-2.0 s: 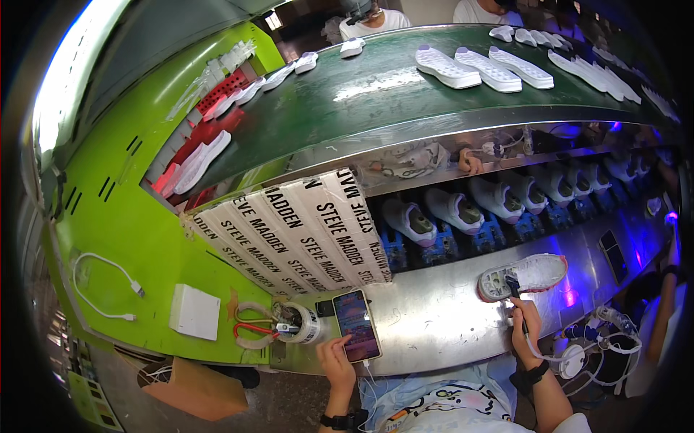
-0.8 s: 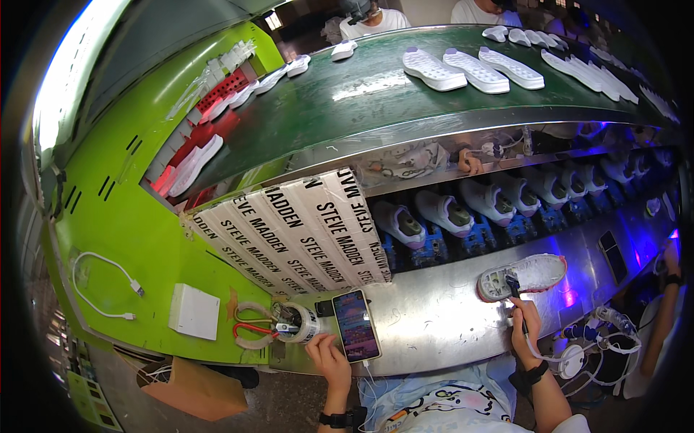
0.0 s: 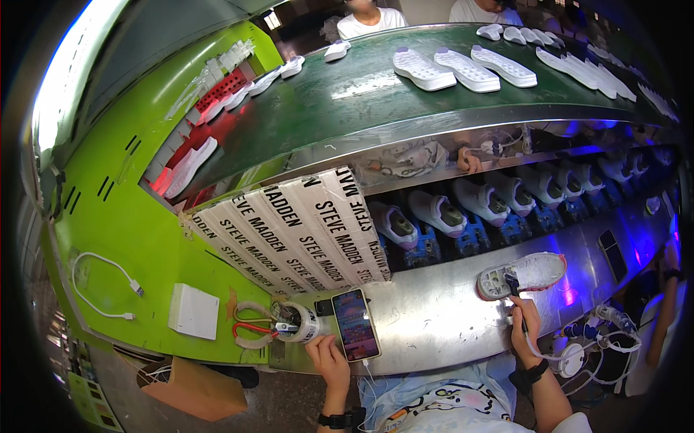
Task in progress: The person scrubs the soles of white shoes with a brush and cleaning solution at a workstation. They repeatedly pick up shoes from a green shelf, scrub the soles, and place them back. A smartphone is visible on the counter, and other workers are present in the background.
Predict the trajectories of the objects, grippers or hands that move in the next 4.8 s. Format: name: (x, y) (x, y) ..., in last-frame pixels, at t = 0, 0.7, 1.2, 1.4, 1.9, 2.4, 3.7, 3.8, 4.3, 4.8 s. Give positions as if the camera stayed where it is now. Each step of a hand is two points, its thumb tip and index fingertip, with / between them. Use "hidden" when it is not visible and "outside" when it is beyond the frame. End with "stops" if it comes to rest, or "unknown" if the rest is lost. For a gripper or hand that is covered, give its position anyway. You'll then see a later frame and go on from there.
black brush with feed hose: (518, 302) (519, 303) (519, 304) (520, 305) (520, 308) (521, 311) (518, 318) (515, 317) (546, 334) (449, 347)
white shoe sole: (423, 69) (423, 69) (423, 69) (423, 69) (423, 69) (423, 69) (423, 69) (382, 53) (349, 274) (417, 334)
left hand: (331, 343)/(332, 338) (351, 342)/(353, 335) (322, 345)/(322, 339) (325, 343)/(324, 339) (334, 343)/(338, 336) (333, 344)/(331, 329) (324, 67)/(307, 93) (382, 71)/(357, 94) (315, 255)/(347, 247) (386, 324)/(421, 323)
right hand: (518, 310)/(514, 300) (519, 311)/(515, 301) (519, 313)/(515, 303) (519, 314)/(515, 304) (519, 317)/(515, 307) (519, 320)/(516, 308) (515, 328)/(520, 309) (511, 330)/(516, 311) (535, 340)/(536, 322) (440, 355)/(442, 340)

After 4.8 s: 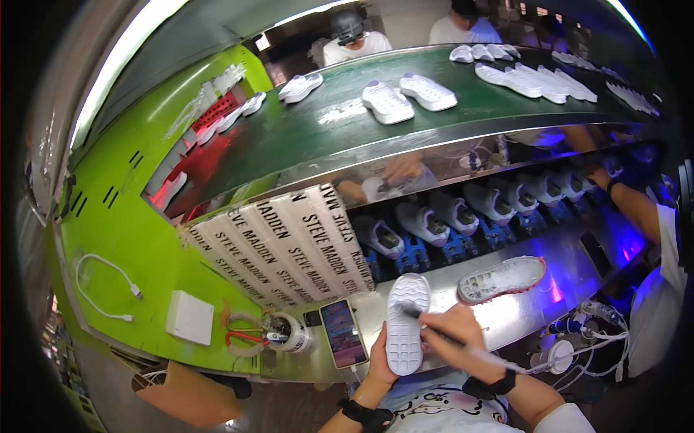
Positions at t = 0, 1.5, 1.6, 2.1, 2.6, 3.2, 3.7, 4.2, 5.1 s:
black brush with feed hose: (436, 328) (441, 324) (432, 359) (453, 344) (464, 347) (508, 313) (532, 299) (541, 290) (478, 352)
white shoe sole: (407, 324) (406, 308) (408, 307) (427, 308) (447, 326) (434, 327) (229, 151) stops
white shoe sole: (387, 103) (387, 103) (387, 103) (387, 103) (387, 103) (387, 103) (387, 103) (405, 124) (461, 316)
left hand: (381, 326)/(411, 320) (389, 306)/(411, 290) (388, 304)/(417, 291) (411, 302)/(439, 299) (432, 328)/(449, 318) (438, 308)/(446, 308) (336, 88)/(316, 101) (381, 123)/(370, 110) (438, 306)/(459, 308)
right hand: (429, 337)/(428, 322) (434, 328)/(430, 314) (424, 359)/(417, 349) (443, 354)/(434, 355) (460, 356)/(450, 354) (503, 309)/(492, 313) (523, 309)/(526, 291) (540, 301)/(541, 284) (478, 363)/(463, 356)

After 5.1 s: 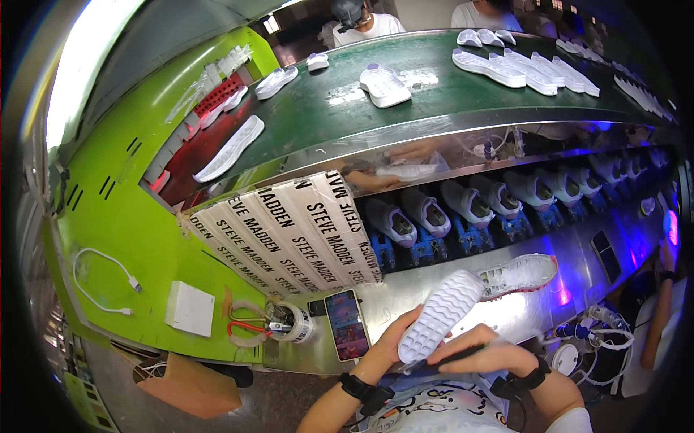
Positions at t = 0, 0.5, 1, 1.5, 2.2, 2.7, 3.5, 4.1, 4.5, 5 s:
black brush with feed hose: (450, 357) (482, 328) (447, 360) (476, 351) (527, 307) (553, 296) (504, 310) (490, 312) (485, 328) (478, 361)
white shoe sole: (439, 317) (447, 326) (426, 307) (462, 307) (476, 307) (260, 121) (275, 112) stops
white shoe sole: (385, 86) (385, 86) (385, 86) (385, 86) (385, 86) (385, 86) (487, 331) (466, 335) (449, 312) (462, 311)
left hand: (419, 305)/(442, 308) (411, 312)/(445, 310) (403, 306)/(434, 292) (437, 298)/(462, 301) (466, 291)/(473, 298) (351, 99)/(329, 106) (364, 360)/(362, 353) (423, 343)/(452, 328) (414, 319)/(445, 308) (428, 305)/(455, 308)
right hand: (448, 369)/(433, 360) (474, 342)/(466, 330) (436, 366)/(427, 356) (460, 358)/(454, 360) (527, 300)/(512, 312) (543, 310)/(546, 287) (507, 315)/(499, 300) (496, 322)/(487, 303) (477, 334)/(476, 317) (469, 373)/(453, 365)

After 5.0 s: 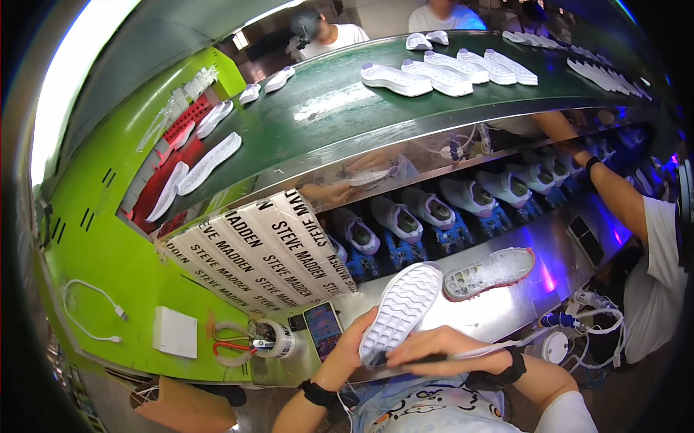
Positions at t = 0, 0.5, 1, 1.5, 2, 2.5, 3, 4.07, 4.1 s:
black brush with feed hose: (418, 358) (430, 368) (434, 313) (430, 350) (454, 350) (479, 312) (505, 283) (506, 312) (506, 312)
white shoe sole: (400, 313) (401, 348) (394, 314) (385, 301) (433, 317) (414, 318) (236, 160) stops
long white phone cable: (345, 408) (345, 408) (345, 408) (345, 408) (345, 408) (345, 408) (345, 408) (363, 399) (359, 414)
left hand: (373, 309)/(402, 310) (411, 329)/(419, 335) (367, 313)/(397, 292) (362, 296)/(399, 285) (424, 317)/(441, 302) (410, 302)/(423, 294) (333, 216)/(363, 224) (353, 422)/(386, 422) (336, 415)/(371, 419)
right hand: (410, 370)/(392, 363) (424, 378)/(407, 372) (423, 324)/(420, 304) (416, 356)/(407, 358) (441, 360)/(432, 358) (475, 314)/(464, 317) (507, 287)/(501, 290) (405, 404)/(389, 391) (403, 419)/(388, 405)

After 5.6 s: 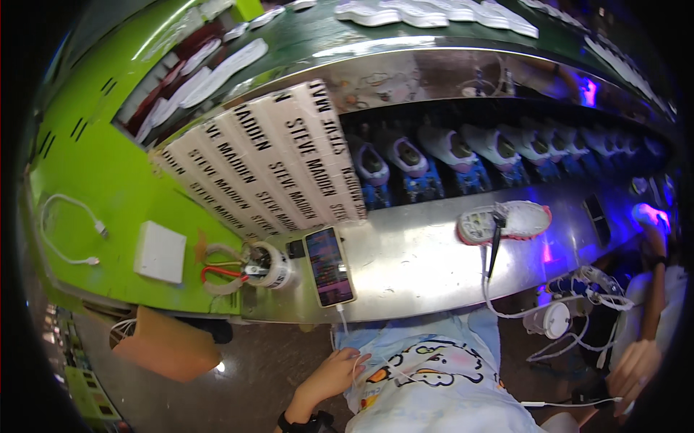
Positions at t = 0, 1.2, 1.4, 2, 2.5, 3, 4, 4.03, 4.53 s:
long white phone cable: (359, 366) (338, 392) (323, 400) outside outside outside (304, 407) (308, 410) (358, 344)
left hand: (364, 370)/(366, 357) (326, 403)/(339, 393) (324, 406)/(334, 393) outside outside (228, 420)/(237, 419) (278, 384)/(278, 381) (286, 387)/(287, 384) (279, 274)/(292, 256)

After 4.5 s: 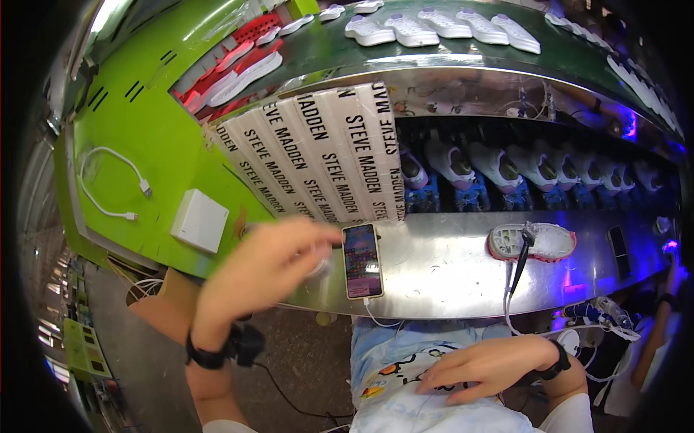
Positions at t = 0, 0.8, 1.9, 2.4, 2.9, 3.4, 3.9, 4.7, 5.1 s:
black brush with feed hose: (520, 262) (520, 262) (570, 275) (458, 299) (480, 326) (503, 266) (478, 307) (522, 297) (581, 258)
white shoe sole: (244, 79) (219, 81) (227, 81) stops
white shoe sole: (369, 31) (369, 31) (436, 263) (446, 257) (469, 292) (460, 262) (461, 241) (489, 273) (347, 41)
left hand: (325, 252)/(337, 237) (265, 66)/(254, 79) (412, 255)/(441, 254) (421, 251)/(456, 252) (478, 271)/(482, 283) (444, 251)/(475, 242) (444, 231)/(484, 233) (510, 258)/(501, 271) (374, 72)/(409, 71)
right hand: (449, 401)/(426, 392) (524, 301)/(500, 319) (559, 274)/(560, 256) (460, 311)/(459, 296) (480, 334)/(465, 328) (504, 267)/(508, 249) (483, 305)/(470, 310) (530, 297)/(519, 300) (608, 249)/(588, 256)

